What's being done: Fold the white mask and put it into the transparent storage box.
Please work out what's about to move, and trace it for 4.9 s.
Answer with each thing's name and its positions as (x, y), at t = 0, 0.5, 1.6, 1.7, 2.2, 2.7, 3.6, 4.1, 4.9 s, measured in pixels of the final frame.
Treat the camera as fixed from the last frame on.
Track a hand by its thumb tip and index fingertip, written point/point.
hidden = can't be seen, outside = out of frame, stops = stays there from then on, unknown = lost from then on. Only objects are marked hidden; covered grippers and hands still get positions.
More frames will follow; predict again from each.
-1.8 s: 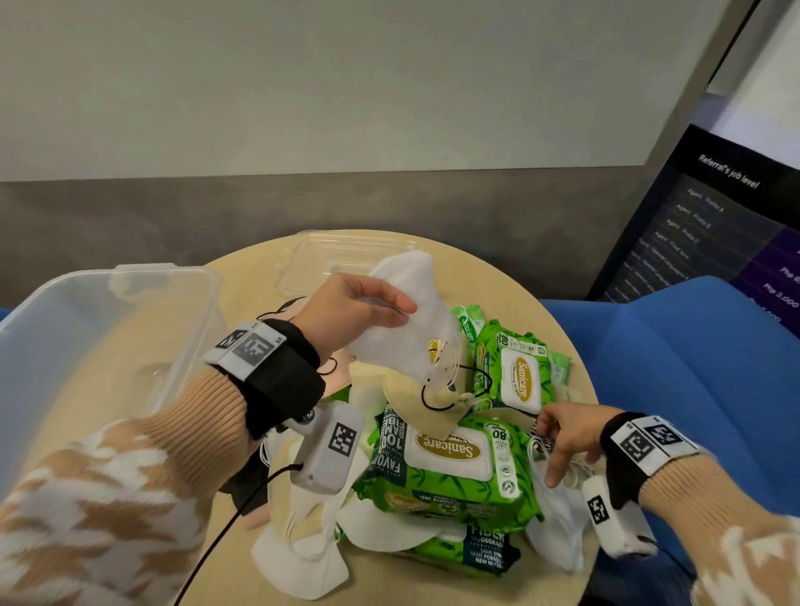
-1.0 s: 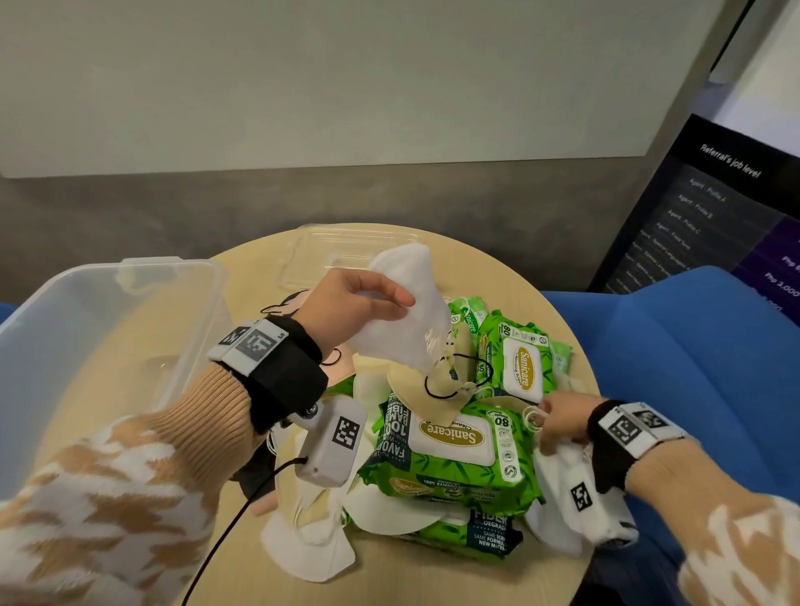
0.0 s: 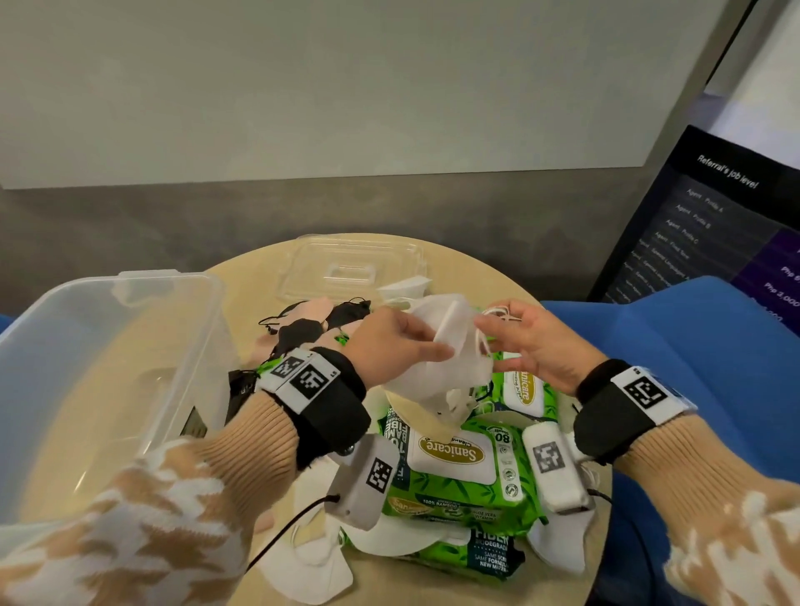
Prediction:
white face mask stack: (440, 350) (435, 345) (427, 333) (428, 332) (421, 324) (436, 321) (417, 305) (400, 282) (411, 293)
white face mask: (561, 537) (564, 540) (563, 477) (556, 477) (560, 434) (534, 337) (475, 344) (512, 292) (504, 336)
left hand: (453, 349)/(441, 352) (448, 338)/(433, 341) (433, 327)/(423, 329) (435, 327)/(423, 329) (430, 320)/(418, 323) (436, 296)/(439, 312) (421, 288)/(428, 260) (409, 269)/(417, 271) (421, 283)/(414, 288)
right hand: (477, 322)/(476, 321) (547, 517)/(565, 490) (533, 489)/(515, 431) (517, 479)/(511, 431) (546, 422)/(538, 398) (524, 312)/(524, 298) (437, 301)/(448, 269) (512, 274)/(517, 271) (472, 317)/(477, 302)

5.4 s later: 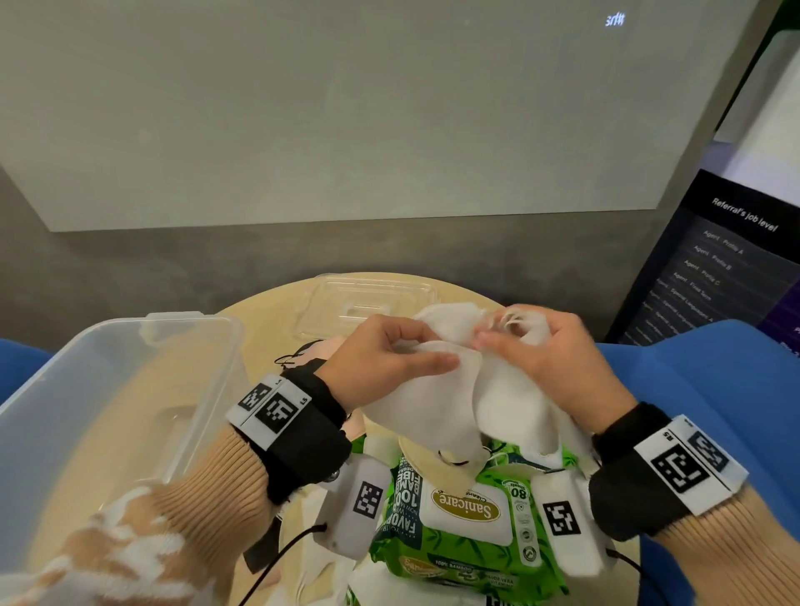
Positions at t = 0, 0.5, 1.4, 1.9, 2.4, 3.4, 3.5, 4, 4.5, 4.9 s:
white face mask stack: (431, 387) (426, 379) (405, 368) (431, 355) (421, 356) (425, 386) (424, 386) (431, 379) (446, 426) (424, 360)
white face mask: (515, 394) (510, 397) (492, 364) (540, 407) (534, 421) (523, 449) (522, 449) (516, 437) (484, 363) (459, 323)
left hand: (456, 356)/(449, 359) (448, 335)/(444, 338) (434, 323)/(431, 336) (420, 322)/(422, 328) (417, 313)/(425, 324) (412, 357)/(426, 313) (410, 352)/(426, 314) (420, 352)/(424, 337) (477, 397)/(471, 395) (421, 335)/(424, 356)
right hand: (476, 331)/(478, 328) (470, 354)/(479, 316) (513, 309)/(521, 299) (539, 321)/(533, 308) (452, 395)/(453, 317) (441, 369)/(447, 352) (439, 365)/(448, 351) (450, 343)/(463, 338) (519, 289)/(502, 294) (495, 309)/(511, 270)

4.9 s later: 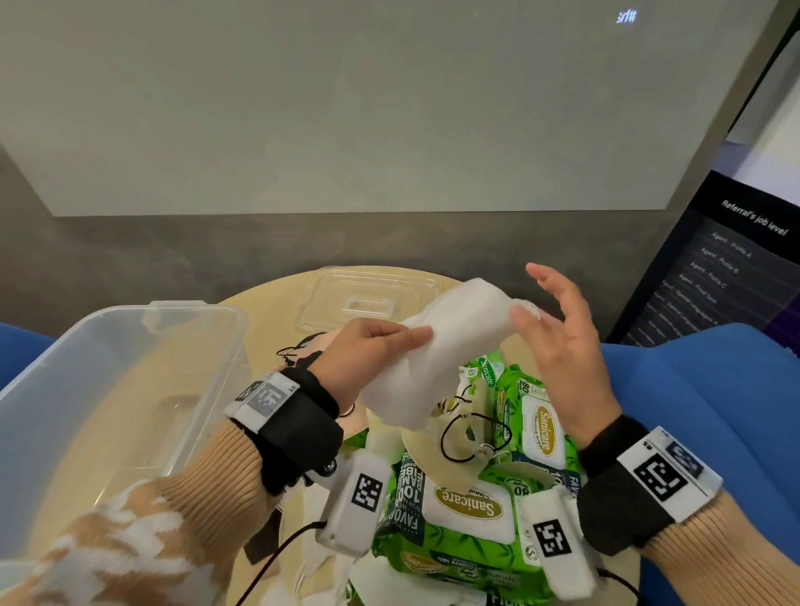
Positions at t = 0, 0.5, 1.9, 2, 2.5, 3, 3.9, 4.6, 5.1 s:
white face mask stack: (431, 356) (434, 369) (439, 391) (439, 391) (441, 398) (444, 401) (458, 389) (472, 385) (457, 376)
left hand: (429, 331)/(431, 351) (442, 326)/(453, 342) (457, 351)/(444, 347) (456, 350)/(443, 347) (459, 356)/(456, 334) (461, 359)/(450, 337) (414, 410)/(430, 331) (474, 375)/(468, 330) (445, 316)/(444, 304)
right hand: (506, 306)/(524, 267) (475, 357)/(462, 327) (462, 361)/(472, 301) (463, 361)/(472, 296) (481, 345)/(476, 292) (468, 362)/(472, 295) (459, 329)/(457, 325) (469, 321)/(483, 290) (458, 338)/(475, 289)

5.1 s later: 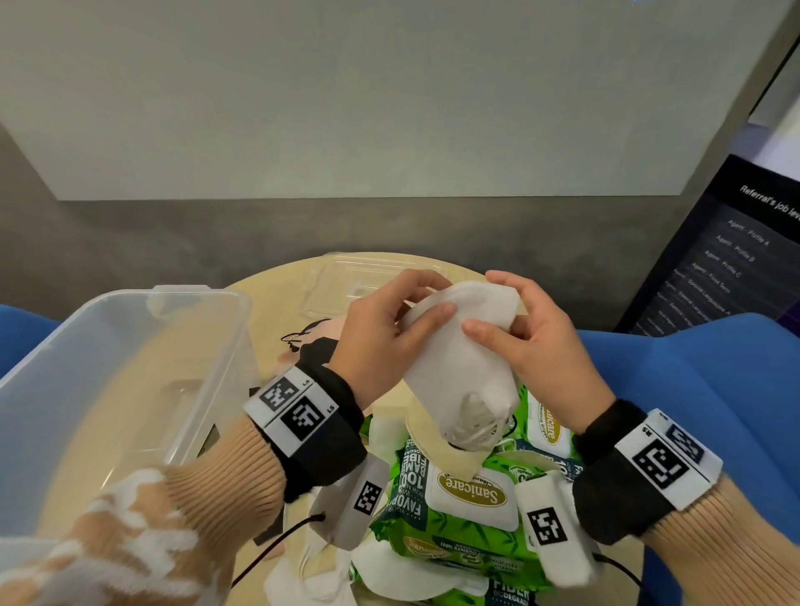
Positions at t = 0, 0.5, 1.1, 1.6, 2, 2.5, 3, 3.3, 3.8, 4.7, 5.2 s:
white face mask stack: (462, 362) (458, 371) (465, 364) (462, 363) (464, 363) (426, 338) (429, 323) (451, 359) (446, 355) (386, 293) hidden
left hand: (451, 302)/(450, 289) (442, 297)/(438, 309) (454, 348)/(456, 277) (422, 418)/(440, 313) (434, 423)/(449, 311) (414, 312)/(399, 263) (416, 296)/(407, 250) (452, 349)/(444, 271) (410, 413)/(429, 284) (362, 303)/(378, 286) unknown
right hand: (464, 324)/(482, 274) (454, 323)/(469, 273) (467, 307)/(497, 261) (457, 354)/(484, 278) (456, 362)/(492, 259) (484, 365)/(505, 296) (467, 366)/(498, 293) (452, 324)/(473, 262) (439, 310)/(463, 254) (418, 343)/(423, 291) unknown

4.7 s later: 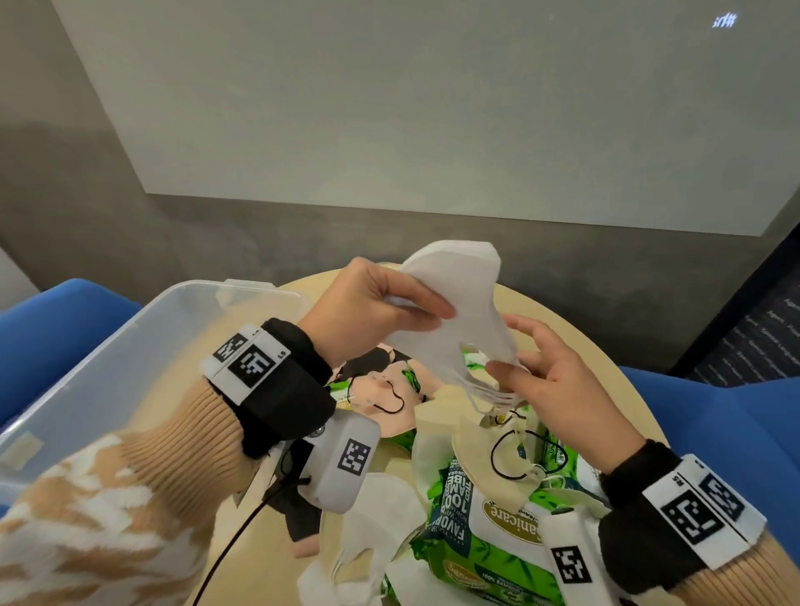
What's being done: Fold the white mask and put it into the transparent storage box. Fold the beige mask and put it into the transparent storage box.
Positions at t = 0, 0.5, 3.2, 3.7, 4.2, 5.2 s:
white face mask stack: (456, 312) hidden (245, 390) stops
beige mask with black ear loops: (498, 462) (498, 462) (498, 462) (498, 462) (494, 468) (546, 403)
beige mask with black ear loops: (448, 412) (448, 412) (448, 412) (448, 412) (466, 398) (497, 404)

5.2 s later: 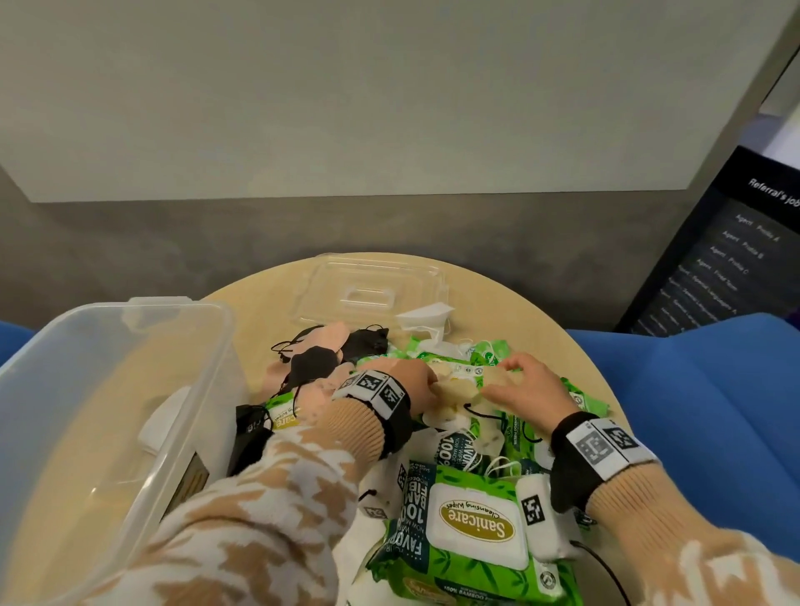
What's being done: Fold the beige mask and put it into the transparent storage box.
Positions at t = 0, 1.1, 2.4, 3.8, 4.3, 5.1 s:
beige mask with black ear loops: (498, 387) (506, 382) (473, 365) (489, 381) (494, 382) (480, 402)
beige mask with black ear loops: (450, 394) (408, 364) (375, 335) (401, 340) (392, 342) (406, 366)
left hand: (441, 400)/(432, 400) (421, 335)/(419, 292) (390, 302)/(386, 278) (411, 301)/(419, 279) (363, 309)/(394, 287) (440, 308)/(431, 306)
right hand: (482, 388)/(497, 367) (463, 325)/(457, 363) (471, 349)/(469, 306) (483, 329)/(478, 302) (485, 329)/(491, 303) (460, 362)/(462, 324)

